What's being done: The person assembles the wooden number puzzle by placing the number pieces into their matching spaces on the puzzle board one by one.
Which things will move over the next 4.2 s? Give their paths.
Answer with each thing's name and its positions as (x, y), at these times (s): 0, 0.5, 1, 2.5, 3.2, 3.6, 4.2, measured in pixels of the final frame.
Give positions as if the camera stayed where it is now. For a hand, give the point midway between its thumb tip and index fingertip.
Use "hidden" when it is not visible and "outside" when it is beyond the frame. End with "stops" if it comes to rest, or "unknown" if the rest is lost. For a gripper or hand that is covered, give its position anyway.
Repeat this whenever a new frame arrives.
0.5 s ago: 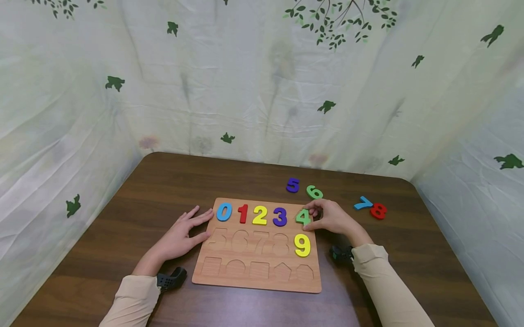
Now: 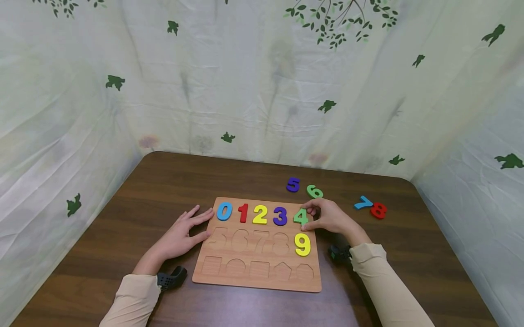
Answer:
right hand: (294, 218) (294, 218) (293, 218) (284, 184) stops

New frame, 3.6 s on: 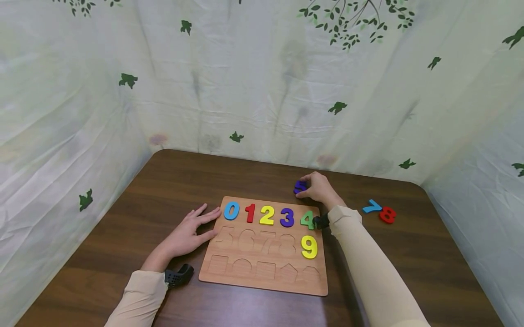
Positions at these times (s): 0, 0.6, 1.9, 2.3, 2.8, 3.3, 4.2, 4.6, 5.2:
purple number 5 piece: (300, 187) (301, 188) (287, 185) (276, 189) (266, 194) (254, 203) (230, 233) (226, 237) (225, 237)
right hand: (290, 187) (292, 188) (277, 186) (268, 190) (257, 197) (245, 205) (221, 235) (216, 238) (216, 239)

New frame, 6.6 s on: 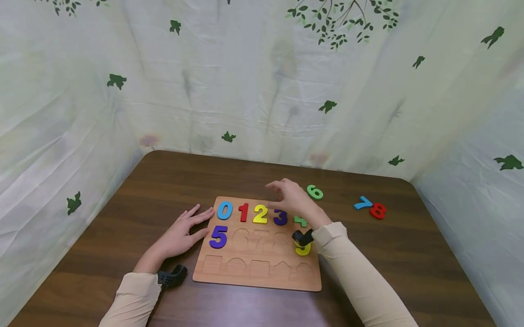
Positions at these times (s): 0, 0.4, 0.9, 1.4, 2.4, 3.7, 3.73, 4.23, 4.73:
green number 6 piece: (315, 192) (315, 192) (315, 192) (313, 190) (315, 194) (315, 197) (315, 197) (310, 197) (306, 197)
right hand: (258, 198) (281, 187) (297, 185) (300, 187) (305, 194) (306, 197) (306, 197) (302, 197) (298, 197)

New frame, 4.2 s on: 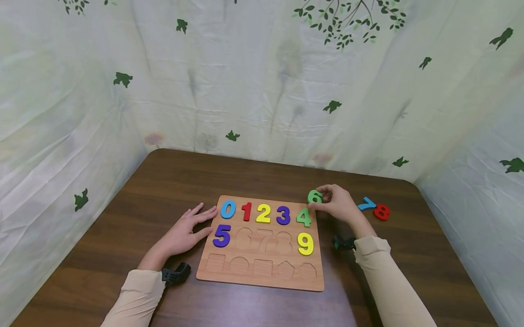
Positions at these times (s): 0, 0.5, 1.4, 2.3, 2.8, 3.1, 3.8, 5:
green number 6 piece: (314, 197) (311, 197) (289, 208) (260, 225) (243, 236) stops
right hand: (305, 197) (302, 197) (279, 209) (250, 228) (233, 238) (232, 238) (232, 239) (280, 201)

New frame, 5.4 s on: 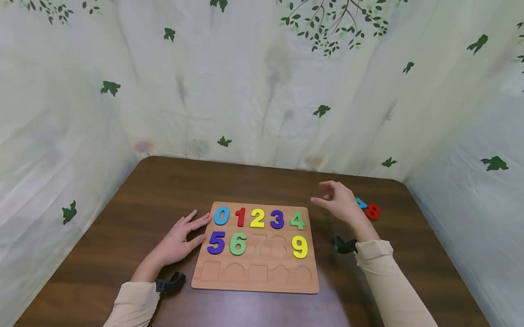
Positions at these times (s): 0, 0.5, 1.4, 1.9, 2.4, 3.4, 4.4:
blue number 7 piece: (361, 203) (359, 203) (355, 202) (358, 203) (355, 205) (352, 203) (343, 203)
right hand: (308, 191) (337, 189) (345, 198) (348, 203) (345, 205) (343, 204) (333, 203)

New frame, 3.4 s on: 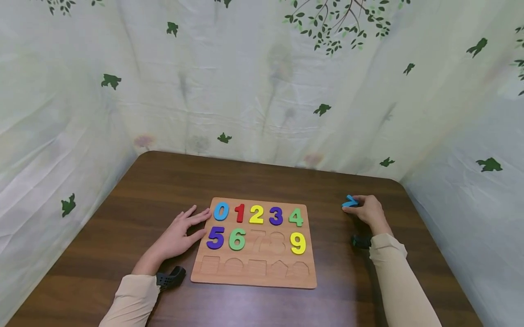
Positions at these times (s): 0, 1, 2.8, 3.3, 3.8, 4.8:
blue number 7 piece: (350, 202) (341, 201) (281, 225) (265, 234) (258, 240) (259, 239)
right hand: (341, 202) (332, 201) (271, 228) (254, 238) (247, 242) (248, 241)

